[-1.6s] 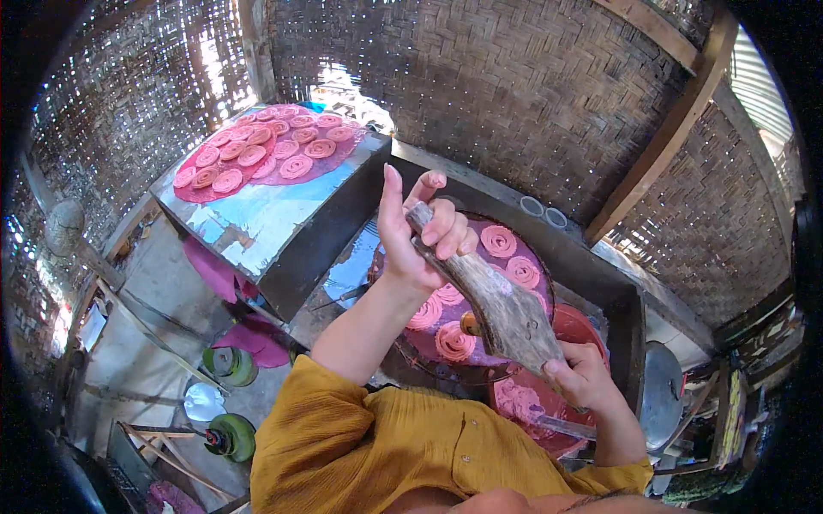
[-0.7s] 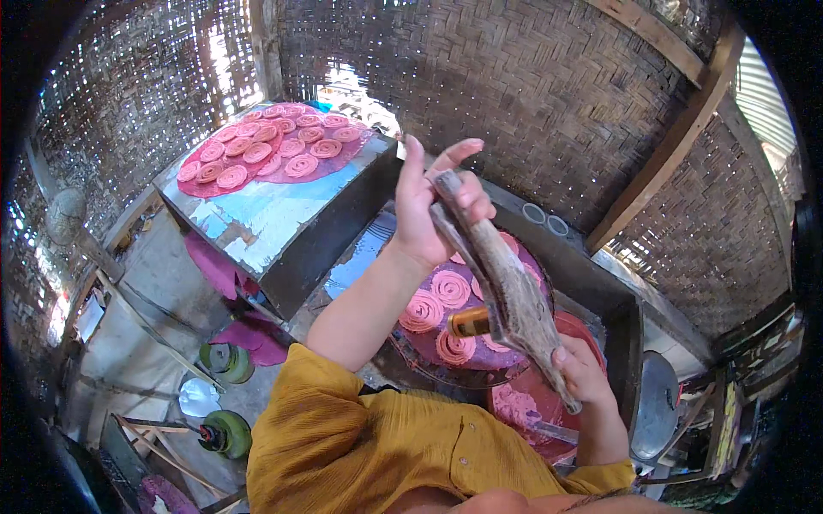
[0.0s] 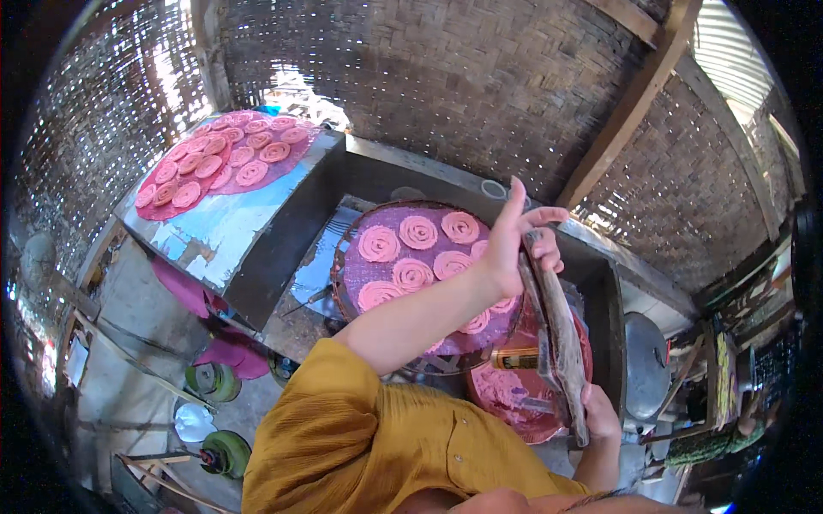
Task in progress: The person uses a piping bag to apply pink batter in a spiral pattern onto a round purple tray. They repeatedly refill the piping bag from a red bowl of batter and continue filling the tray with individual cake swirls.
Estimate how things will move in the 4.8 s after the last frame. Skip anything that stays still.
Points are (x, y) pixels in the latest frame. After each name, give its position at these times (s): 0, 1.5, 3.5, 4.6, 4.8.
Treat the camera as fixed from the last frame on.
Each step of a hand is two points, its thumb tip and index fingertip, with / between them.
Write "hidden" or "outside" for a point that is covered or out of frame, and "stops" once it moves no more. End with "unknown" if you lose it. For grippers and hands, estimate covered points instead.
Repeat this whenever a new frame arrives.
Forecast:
wooden press handle with brass barrel: (535, 357) (577, 388) (596, 378) (587, 379) (588, 382)
wooden press handle with white plunger: (563, 341) (599, 383) (616, 366) (608, 366) (609, 367)
left hand: (510, 183)/(564, 217) (570, 356)/(542, 371) (574, 378)/(589, 358) (562, 378)/(583, 365) (562, 380)/(581, 372)
right hand: (587, 385)/(558, 392) (608, 413)/(574, 433) (592, 396)/(560, 411) (585, 395)/(553, 414) (585, 397)/(550, 419)

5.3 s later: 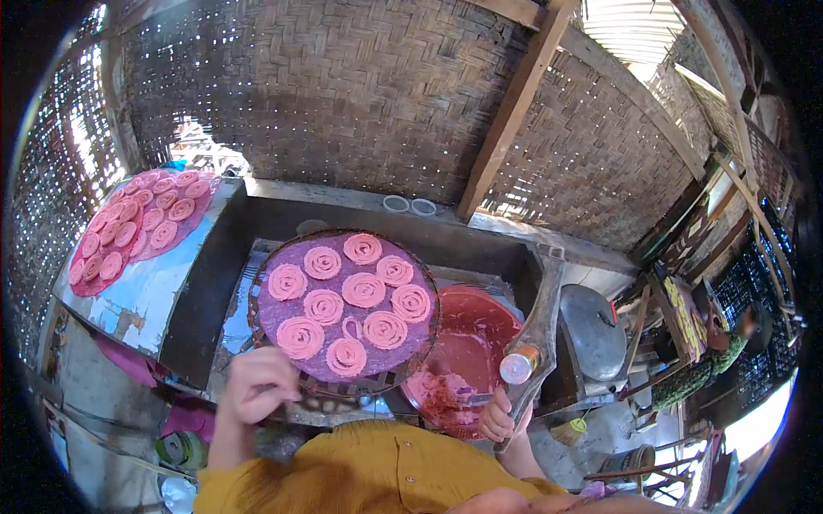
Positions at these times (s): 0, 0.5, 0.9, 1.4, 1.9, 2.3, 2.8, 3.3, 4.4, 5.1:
wooden press handle with brass barrel: (527, 357) (495, 328) (375, 305) (409, 321) (407, 346) (315, 344) (337, 330) (203, 341) (221, 359) (147, 314)
wooden press handle with white plunger: (545, 339) (518, 316) (398, 289) (440, 300) (512, 341) (564, 356) (546, 298) (309, 346) (317, 372) (213, 374)
left hand: (287, 398)/(287, 396) (196, 389)/(189, 358) (387, 322)/(371, 307) (388, 323)/(385, 315) (353, 364)/(358, 344) (323, 366)/(334, 322) (344, 354)/(356, 314) (247, 360)/(242, 347) (261, 373)/(258, 351) (173, 345)/(166, 322)
right hand: (538, 384)/(510, 411) (517, 349)/(485, 380) (421, 343)/(411, 358) (419, 309)/(447, 250) (486, 345)/(523, 273) (610, 300)/(621, 251) (626, 304)/(630, 287) (416, 341)/(420, 332) (362, 405)/(363, 385) (597, 403)/(595, 407)

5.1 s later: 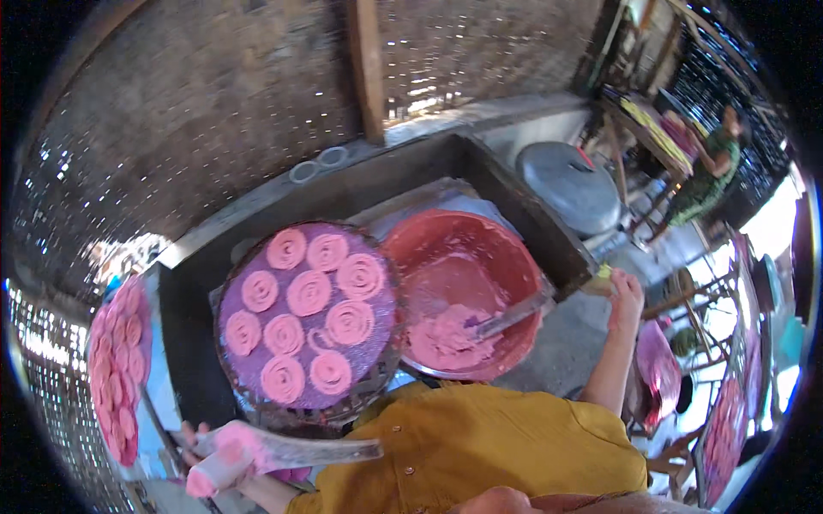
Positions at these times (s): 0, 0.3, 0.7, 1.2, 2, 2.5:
wooden press handle with brass barrel: (170, 447) (153, 433) (175, 467) (195, 492) (205, 505) (183, 476)
wooden press handle with white plunger: (247, 451) (228, 452) (244, 463) (250, 464) (258, 475) (256, 474)
pink batter swirl with loose tail: (331, 373) (331, 373) (331, 373) (331, 373) (339, 384) (449, 332)
left hand: (203, 455)/(186, 439) (184, 439)/(170, 427) (187, 442)/(182, 435) (207, 496)/(208, 488) (215, 508)/(221, 504) (209, 491)/(210, 489)
right hand: (614, 275)/(613, 278) (593, 289)/(581, 294) (591, 284)/(586, 289) (385, 347)/(378, 305) (353, 387)/(344, 367) (467, 343)/(461, 327)

